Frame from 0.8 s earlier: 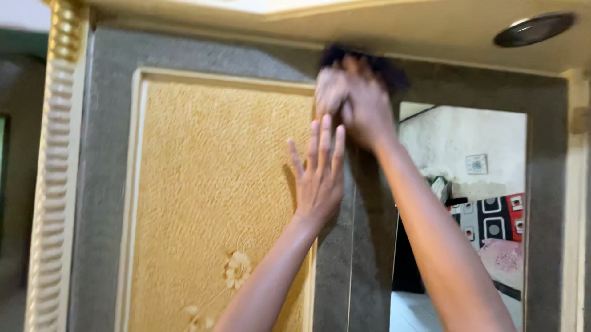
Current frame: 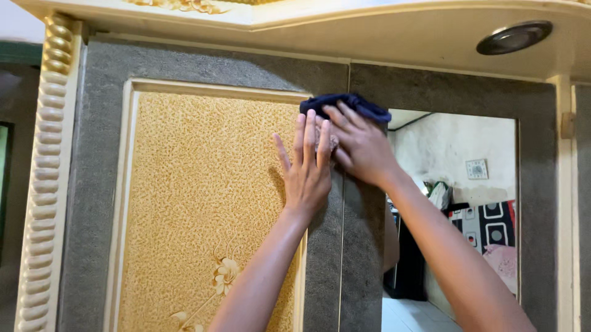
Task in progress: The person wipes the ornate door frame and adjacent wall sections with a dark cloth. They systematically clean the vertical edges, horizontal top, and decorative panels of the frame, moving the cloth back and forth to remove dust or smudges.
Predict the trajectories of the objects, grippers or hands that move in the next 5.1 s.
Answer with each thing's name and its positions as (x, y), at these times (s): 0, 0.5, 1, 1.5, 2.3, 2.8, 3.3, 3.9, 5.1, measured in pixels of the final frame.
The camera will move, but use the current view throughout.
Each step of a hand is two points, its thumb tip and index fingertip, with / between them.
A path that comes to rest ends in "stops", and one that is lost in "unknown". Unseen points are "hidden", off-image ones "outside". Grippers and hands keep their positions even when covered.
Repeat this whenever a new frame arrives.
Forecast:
navy and pink cleaning cloth: (340, 115) (346, 153) (320, 296) outside outside outside outside outside outside
left hand: (324, 150)/(324, 121) (333, 186)/(324, 160) outside/(299, 308) outside outside outside outside outside outside
right hand: (332, 144)/(320, 117) (336, 188)/(325, 159) outside/(305, 308) outside outside outside outside outside outside

